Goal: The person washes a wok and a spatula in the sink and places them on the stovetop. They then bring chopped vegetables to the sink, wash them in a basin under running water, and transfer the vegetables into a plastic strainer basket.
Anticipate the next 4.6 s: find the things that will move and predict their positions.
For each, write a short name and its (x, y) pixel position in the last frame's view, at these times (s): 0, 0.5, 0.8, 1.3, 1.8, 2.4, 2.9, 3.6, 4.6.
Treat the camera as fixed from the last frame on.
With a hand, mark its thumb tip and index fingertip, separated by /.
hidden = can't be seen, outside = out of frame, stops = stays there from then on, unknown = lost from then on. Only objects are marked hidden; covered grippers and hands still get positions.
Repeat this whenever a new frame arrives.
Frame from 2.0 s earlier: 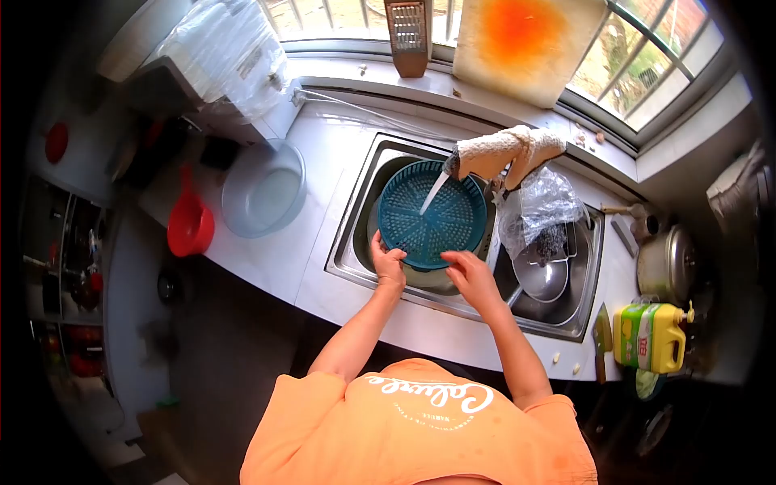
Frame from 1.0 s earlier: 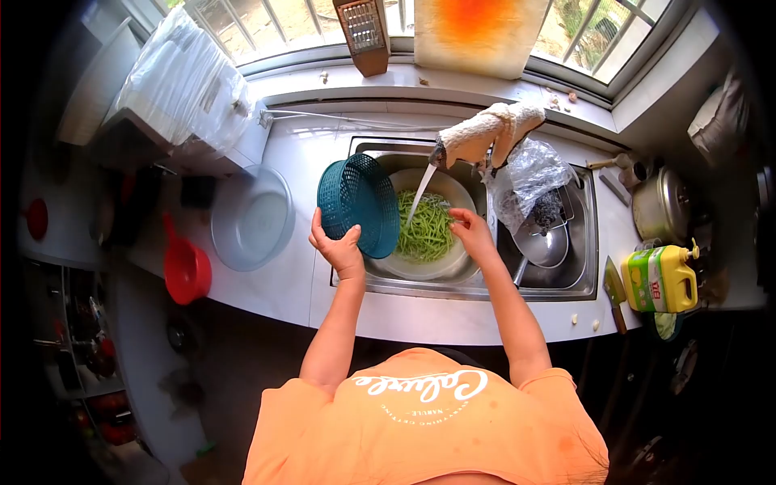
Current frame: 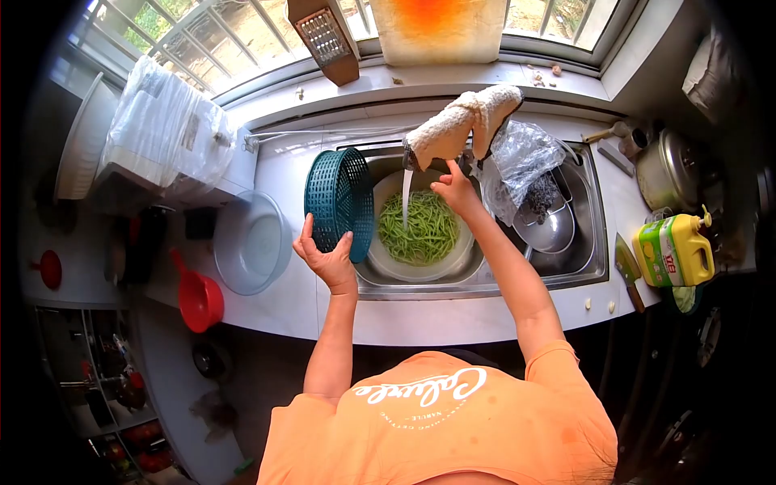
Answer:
teal plastic strainer basket: (339, 204) (343, 211) (343, 216) (337, 230) (324, 248) (320, 255) (324, 253) (331, 252) (404, 228)
chopped green vegetable stems: (418, 227) (418, 227) (418, 227) (418, 227) (408, 223) (409, 226) (409, 228) (407, 223) (377, 216)
left hand: (349, 236)/(312, 216) (354, 242)/(316, 222) (349, 244)/(311, 227) (312, 264)/(284, 254) (300, 288)/(274, 275) (293, 296)/(266, 282) (294, 295)/(269, 281) (300, 291)/(276, 276) (373, 249)/(353, 236)
right hand: (432, 186)/(448, 158) (433, 193)/(446, 163) (433, 195)/(446, 166) (423, 238)/(423, 200) (420, 242)/(413, 212) (418, 224)/(410, 203) (417, 231)/(411, 201) (422, 250)/(410, 216) (391, 242)/(378, 211)

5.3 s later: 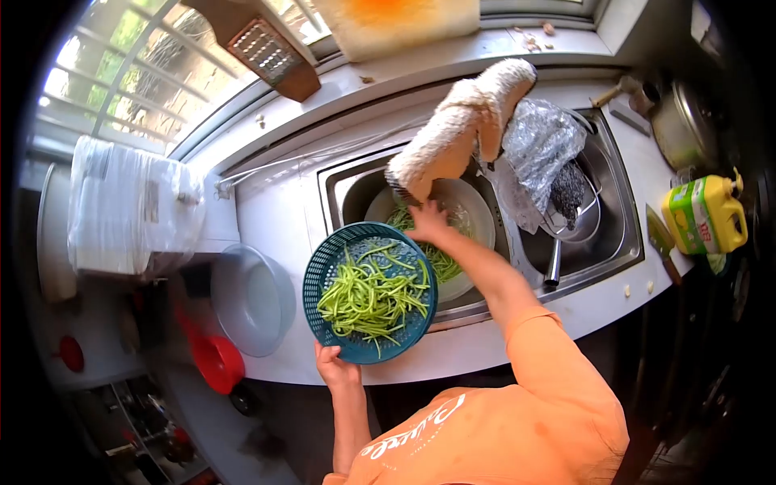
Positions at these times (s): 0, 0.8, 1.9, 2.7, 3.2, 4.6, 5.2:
teal plastic strainer basket: (370, 292) (352, 284) (368, 287) (360, 295) (386, 284) (351, 308) (385, 290)
chopped green vegetable stems: (370, 295) (354, 288) (366, 282) (357, 295) (373, 286) (353, 305) (378, 287)
left hand: (337, 350)/(326, 324) (328, 333)/(303, 317) (337, 346)/(320, 319) (331, 350)/(311, 327) (357, 329)/(335, 309) (323, 372)/(310, 340) (356, 344)/(338, 318)
right hand: (404, 239)/(409, 203) (429, 239)/(426, 209) (430, 233)/(440, 201) (426, 258)/(424, 245) (391, 300)/(366, 274) (415, 262)/(413, 252) (382, 331)/(358, 303)

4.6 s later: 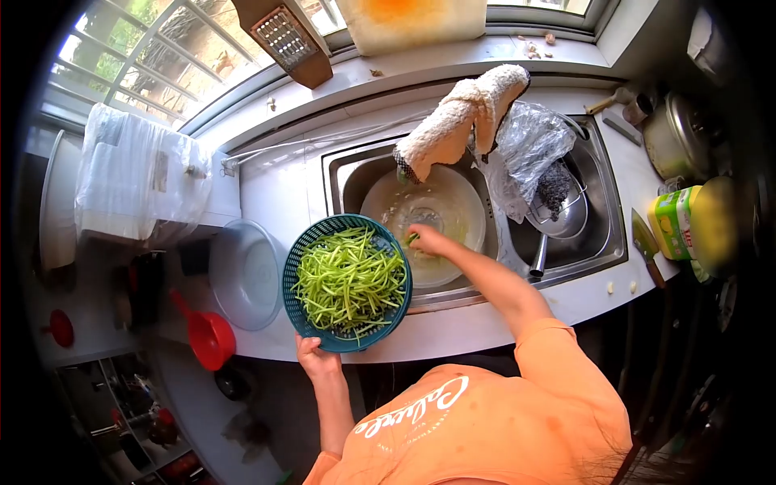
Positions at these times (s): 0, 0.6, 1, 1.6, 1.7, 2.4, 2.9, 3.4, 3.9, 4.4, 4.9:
teal plastic strainer basket: (347, 283) (380, 269) (353, 287) (342, 296) (340, 297) (335, 306) (336, 306) (336, 307) (344, 302) (374, 295) (364, 303)
chopped green vegetable stems: (349, 280) (373, 265) (355, 284) (344, 292) (343, 294) (339, 302) (339, 301) (339, 303) (347, 299) (376, 293) (366, 300)
left hand: (316, 342)/(306, 312) (348, 319)/(333, 294) (324, 345)/(316, 315) (313, 354)/(305, 321) (312, 356)/(304, 322) (310, 364)/(301, 333) (309, 364)/(301, 334) (309, 364)/(300, 334) (316, 359)/(306, 331) (341, 348)/(333, 320) unknown
right hand: (408, 247)/(407, 238) (376, 301)/(356, 273) (426, 214)/(426, 192) (411, 272)/(413, 264) (412, 269)/(414, 265) (412, 240)/(410, 244) (415, 236)/(415, 235) (430, 268)/(428, 270) (413, 221)/(416, 219) (381, 237)/(374, 232) (388, 209)/(394, 197)

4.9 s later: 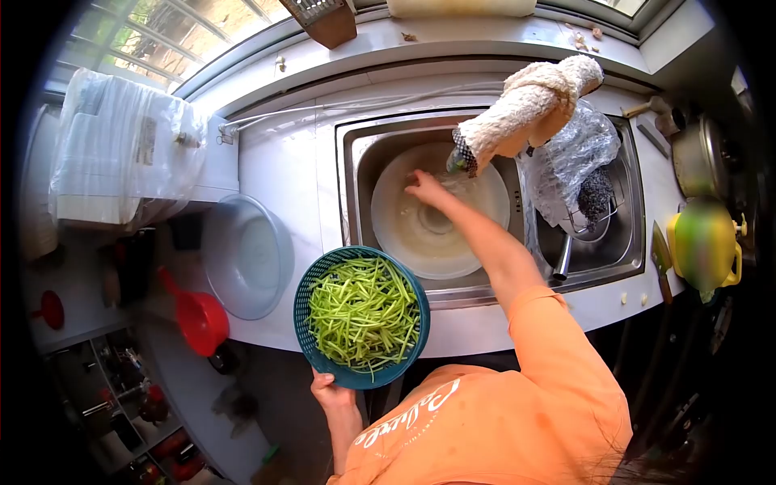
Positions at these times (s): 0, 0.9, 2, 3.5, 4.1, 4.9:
teal plastic strainer basket: (378, 299) (357, 311) (383, 300) (328, 346) (326, 345) (347, 338)
chopped green vegetable stems: (379, 303) (356, 311) (378, 329) (315, 393) (308, 399) (337, 398)
translucent white plastic basin: (439, 212) (439, 212) (439, 212) (439, 235) (411, 282) (442, 237)
right hand: (404, 190)/(411, 177) (462, 204)/(463, 198) (425, 237)/(419, 234) (478, 235)/(482, 240) (504, 243)/(484, 215) (484, 231)/(493, 225)

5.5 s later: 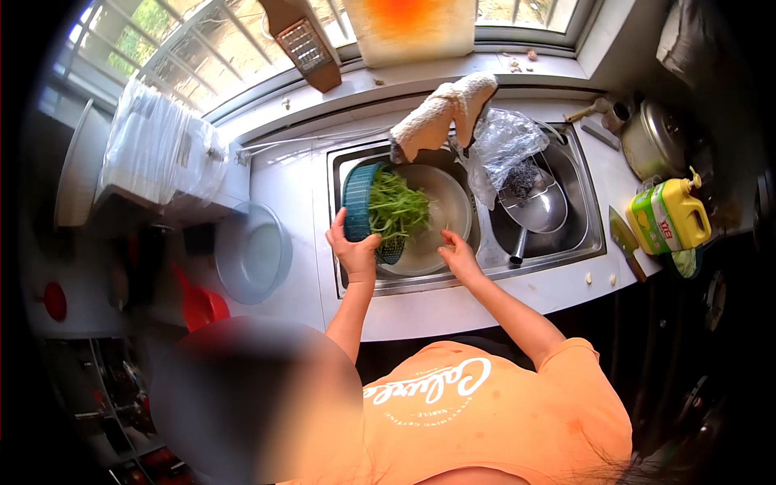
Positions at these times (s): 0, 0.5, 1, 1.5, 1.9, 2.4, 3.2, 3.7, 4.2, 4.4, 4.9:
teal plastic strainer basket: (367, 212) (398, 207) (370, 205) (403, 228) (410, 230) (366, 242) (388, 215) (398, 211) (395, 215) (399, 210) (392, 217)
chopped green vegetable stems: (396, 209) (433, 199) stops
translucent white plastic basin: (422, 219) (437, 212) (423, 211) (430, 245) stops
left hand: (373, 237)/(345, 212) (388, 248)/(385, 225) (373, 252)/(353, 228) (390, 270)/(402, 247) (389, 274)/(391, 249) (347, 279)/(322, 266) (372, 250)/(352, 247) (383, 244)/(360, 238) (388, 255)/(372, 244) (392, 254)/(368, 246) (387, 259)/(361, 251)
right hand: (438, 249)/(442, 233) (446, 251)/(447, 237) (440, 253)/(442, 238) (461, 183)/(439, 193) (456, 183)/(430, 191) (431, 221)/(428, 218) (427, 166)/(439, 141) (415, 181)/(414, 169) (395, 185)/(391, 177) (399, 182)/(392, 179) (396, 182)/(396, 186)

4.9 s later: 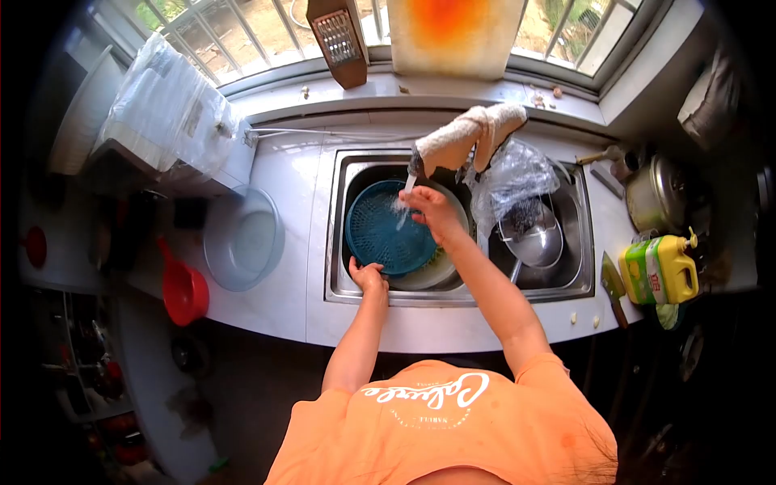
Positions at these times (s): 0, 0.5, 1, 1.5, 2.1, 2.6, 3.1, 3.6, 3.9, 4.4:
teal plastic strainer basket: (392, 228) (400, 236) (390, 240) (369, 236) (394, 242) (409, 225) (400, 224) (388, 231) (364, 233) (352, 232)
left hand: (380, 269)/(354, 256) (393, 265)/(378, 260) (380, 257)/(344, 243) (378, 263)/(338, 234) (376, 270)/(354, 256) (392, 268)/(372, 251) (382, 265)/(359, 250) (371, 258)/(346, 244) (367, 253)/(329, 227) (345, 262)/(308, 237)
right hand: (407, 195)/(406, 199) (403, 195)/(397, 191) (410, 204)/(407, 201) (403, 193)/(398, 186) (408, 192)/(406, 184) (409, 195)/(405, 190) (434, 194)/(432, 188) (448, 207)/(445, 200) (426, 243)/(423, 238) (400, 266)/(388, 249)

